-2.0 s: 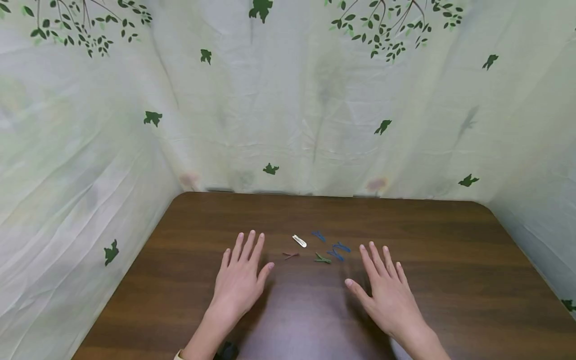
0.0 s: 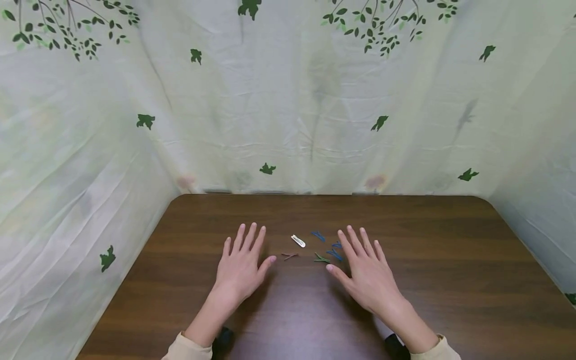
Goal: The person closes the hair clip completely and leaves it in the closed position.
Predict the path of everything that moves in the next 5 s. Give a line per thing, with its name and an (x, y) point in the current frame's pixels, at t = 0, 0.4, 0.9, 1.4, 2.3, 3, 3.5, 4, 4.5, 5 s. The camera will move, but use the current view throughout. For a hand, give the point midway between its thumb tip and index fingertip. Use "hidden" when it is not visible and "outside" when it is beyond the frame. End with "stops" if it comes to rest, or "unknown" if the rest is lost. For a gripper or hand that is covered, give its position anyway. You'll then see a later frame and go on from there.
left hand: (261, 242) (261, 240) (264, 243) (263, 245) (269, 251) (269, 253) (268, 253) (268, 254) (271, 250) (278, 252)
right hand: (325, 248) (315, 245) (304, 243) (294, 246) (287, 251) (285, 255) (283, 255) (283, 255) (289, 252) (296, 251)

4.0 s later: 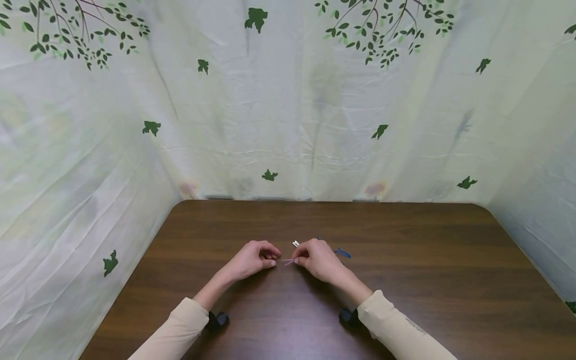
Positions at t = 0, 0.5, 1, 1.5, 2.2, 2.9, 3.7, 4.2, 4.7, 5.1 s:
pink snap hair clip: (290, 261) (297, 257) (303, 256) (308, 259) (315, 261) (311, 266) stops
left hand: (270, 259) (273, 256) (281, 257) (287, 257) (293, 261) (299, 267) (300, 273) (300, 271) stops
right hand: (285, 260) (291, 257) (298, 256) (304, 259) (312, 262) (308, 267) stops

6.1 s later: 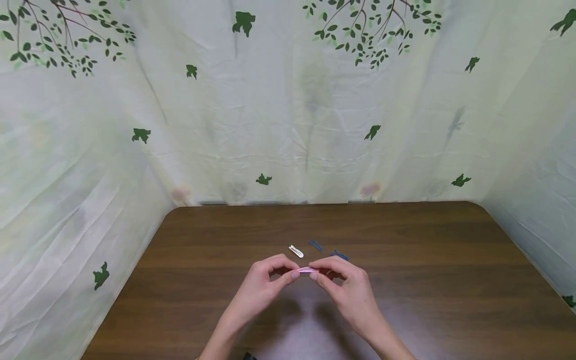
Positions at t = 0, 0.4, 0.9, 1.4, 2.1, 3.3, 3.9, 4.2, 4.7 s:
pink snap hair clip: (307, 270) (304, 271) (303, 273) (303, 275) (295, 275) (285, 278) stops
left hand: (293, 273) (292, 275) (293, 274) (291, 275) (282, 277) (271, 278) stops
right hand: (302, 270) (299, 274) (299, 274) (297, 278) (291, 277) (283, 278) (280, 279) (281, 280) (284, 270)

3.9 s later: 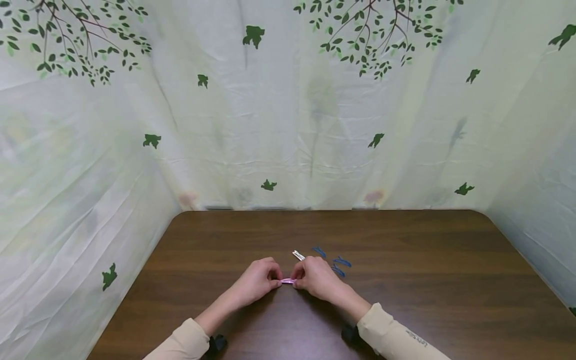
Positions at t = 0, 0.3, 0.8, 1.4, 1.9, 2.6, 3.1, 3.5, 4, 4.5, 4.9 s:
green snap hair clip: hidden hidden hidden (323, 275) (323, 275) (323, 275) (322, 273) (322, 273) (320, 270) (321, 264) (323, 262)
left hand: (272, 282) (273, 282) (272, 282) (276, 273) (292, 272) (300, 274) (300, 274) (300, 274) (299, 270) (297, 264) (296, 263)
right hand: (284, 283) (285, 284) (289, 274) (311, 269) (323, 275) (319, 276) (317, 274) (317, 275) (316, 272) (316, 266) (318, 264)

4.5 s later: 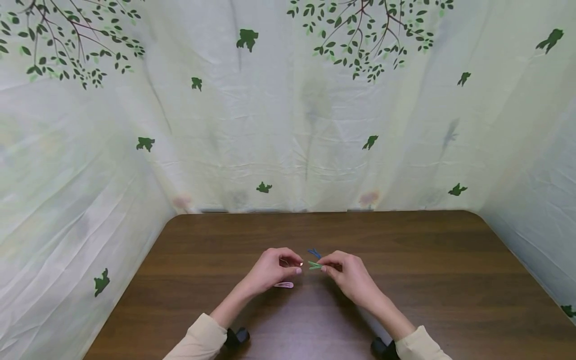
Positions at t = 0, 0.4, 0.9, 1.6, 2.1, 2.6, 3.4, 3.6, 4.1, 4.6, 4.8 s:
green snap hair clip: (316, 266) (318, 264) (316, 269) (311, 282) stops
left hand: (293, 267) (291, 265) (292, 272) (294, 282) (297, 288) stops
right hand: (311, 268) (313, 266) (313, 270) (309, 282) (306, 286) (305, 288) (303, 290) (302, 289) (304, 285) stops

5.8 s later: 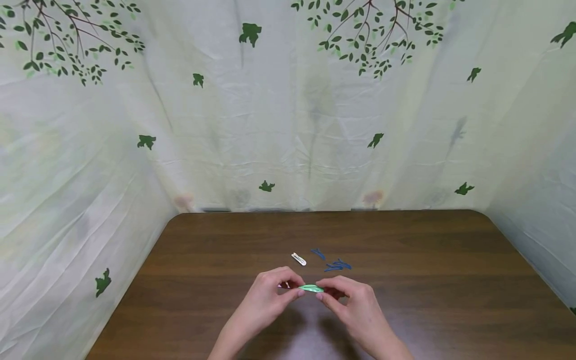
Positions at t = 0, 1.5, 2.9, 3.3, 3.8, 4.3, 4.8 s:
left hand: (296, 291) (293, 279) (295, 284) (295, 286) (295, 286) (297, 280) (309, 269)
right hand: (307, 292) (306, 282) (308, 284) (308, 286) (309, 287) (309, 285) (317, 280)

